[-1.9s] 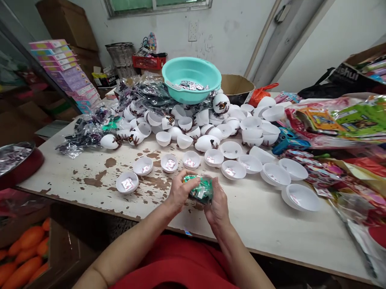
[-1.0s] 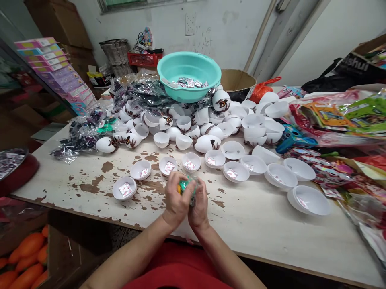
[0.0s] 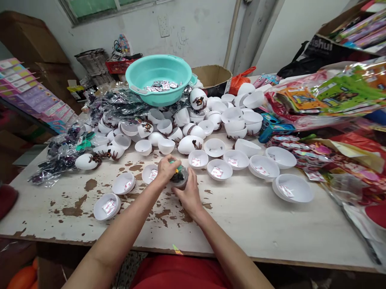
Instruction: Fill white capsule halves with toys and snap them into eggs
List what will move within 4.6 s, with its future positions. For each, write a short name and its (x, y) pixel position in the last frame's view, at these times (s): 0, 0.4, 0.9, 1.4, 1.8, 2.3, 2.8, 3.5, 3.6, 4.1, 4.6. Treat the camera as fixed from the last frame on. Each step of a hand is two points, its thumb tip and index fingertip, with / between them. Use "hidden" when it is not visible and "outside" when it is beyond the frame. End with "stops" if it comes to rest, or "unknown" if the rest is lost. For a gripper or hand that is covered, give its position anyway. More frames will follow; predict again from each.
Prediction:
green and yellow toy packet: (178, 173) (181, 198) (183, 198) (176, 196) (177, 197) (181, 192) (176, 197) (188, 202) (191, 207) (189, 215) hidden
plain white capsule half: (180, 181) (184, 206) (186, 207) (180, 207) (180, 204) (185, 200) (174, 204) (189, 210) (192, 215) (190, 224) (191, 224)
dinosaur-print capsule top: (87, 161) (87, 161) (87, 161) (87, 161) (87, 161) (87, 161) (87, 163) (156, 221) (155, 219) (164, 215) (178, 221)
left hand: (180, 162)/(177, 163) (186, 189)/(181, 189) (184, 206)/(186, 196) (179, 204)/(177, 191) (184, 204)/(181, 202) (184, 196)/(182, 182) (95, 164)/(83, 156) (139, 211)/(142, 208) (142, 213)/(143, 206) (166, 226)/(164, 202) (173, 236)/(176, 209)
right hand: (174, 189)/(186, 168) (175, 211)/(182, 187) (180, 216)/(179, 188) (174, 214)/(177, 185) (172, 208)/(175, 188) (172, 203)/(176, 187) (169, 206)/(176, 187) (180, 211)/(190, 188) (183, 216)/(192, 190) (185, 229)/(186, 204) (178, 245)/(178, 203)

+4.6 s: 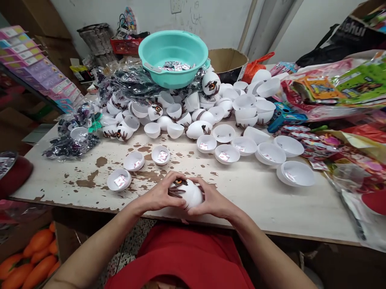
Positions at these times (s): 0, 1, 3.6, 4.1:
dark purple toy packet: hidden hidden (203, 179) (185, 184)
left hand: (184, 204)/(187, 182) (186, 206)/(182, 182) (193, 200)/(203, 189) (184, 181)/(182, 186)
right hand: (188, 211)/(187, 179) (188, 193)/(188, 182) (203, 177)/(211, 164) (201, 166)/(188, 167)

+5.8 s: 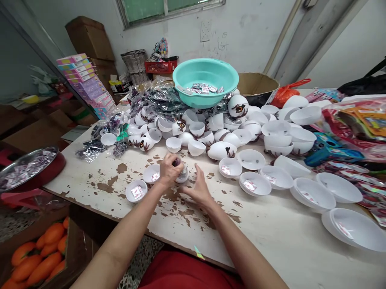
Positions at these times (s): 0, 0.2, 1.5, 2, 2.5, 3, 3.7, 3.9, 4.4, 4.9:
dark purple toy packet: (178, 165) (182, 177) (230, 199) (237, 212) (223, 222) hidden hidden hidden (220, 218) hidden
plain white capsule half: (182, 174) (185, 178) (222, 202) (236, 219) (233, 225) (252, 235) (238, 233) (236, 232) (231, 224) (232, 221)
dinosaur-print capsule top: (174, 144) (174, 144) (192, 182) (192, 196) (212, 217) (225, 231) (208, 225) (207, 224) (204, 212) (210, 211)
left hand: (180, 162)/(179, 162) (185, 167)/(183, 171) (186, 169)/(186, 170) (196, 209)/(195, 191) (217, 228)/(217, 203) (224, 265)/(224, 218) (211, 237)/(209, 203) (211, 233)/(209, 203) (211, 206)/(205, 191) (217, 210)/(210, 191)
right hand: (181, 183)/(194, 162) (176, 187)/(183, 167) (219, 208)/(223, 192) (226, 217)/(233, 204) (218, 237)/(220, 203) (238, 244)/(234, 205) (215, 250)/(223, 207) (214, 242)/(221, 204) (225, 214)/(220, 197) (225, 208)/(222, 195)

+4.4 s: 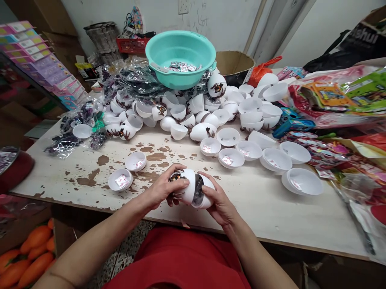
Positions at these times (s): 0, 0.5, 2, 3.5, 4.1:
plain white capsule half: (206, 192) (206, 190) (209, 192) (204, 192) (198, 191)
left hand: (189, 181)/(186, 169) (195, 184)/(190, 168) (190, 192)/(186, 174) (187, 181)/(182, 182) (183, 179)/(179, 180)
right hand: (202, 185)/(200, 173) (203, 180)/(202, 171) (197, 205)/(198, 176) (190, 208)/(196, 177) (183, 206)/(193, 178)

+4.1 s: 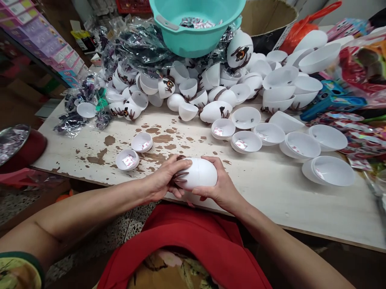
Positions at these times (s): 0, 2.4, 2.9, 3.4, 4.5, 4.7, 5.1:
dark toy packet in clear wrap: hidden (179, 141) (196, 169) (181, 170) (127, 165) (134, 173) (154, 175)
plain white capsule half: (127, 160) (127, 160) (127, 160) (127, 160) (134, 170) (141, 179) (163, 179)
left hand: (193, 162)/(188, 162) (161, 158)/(168, 150) (201, 166)/(191, 149) (195, 174)/(189, 163) (127, 154)/(123, 157) (134, 160)/(131, 162) (163, 172)/(165, 171)

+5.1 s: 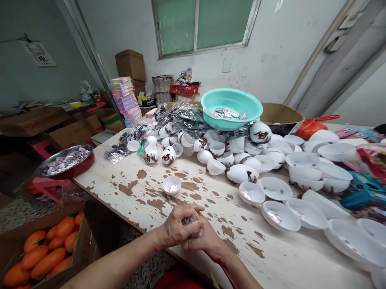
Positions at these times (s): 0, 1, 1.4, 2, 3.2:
dark toy packet in clear wrap: (191, 224) hidden hidden hidden (231, 248)
plain white capsule half: (193, 233) hidden hidden hidden (230, 252)
dinosaur-print capsule top: (151, 154) (153, 153) (148, 159) (148, 176) (216, 236)
left hand: (202, 224)/(202, 224) (159, 158)/(153, 149) (152, 160)/(148, 154) (148, 183)/(153, 175) (220, 252)/(219, 216)

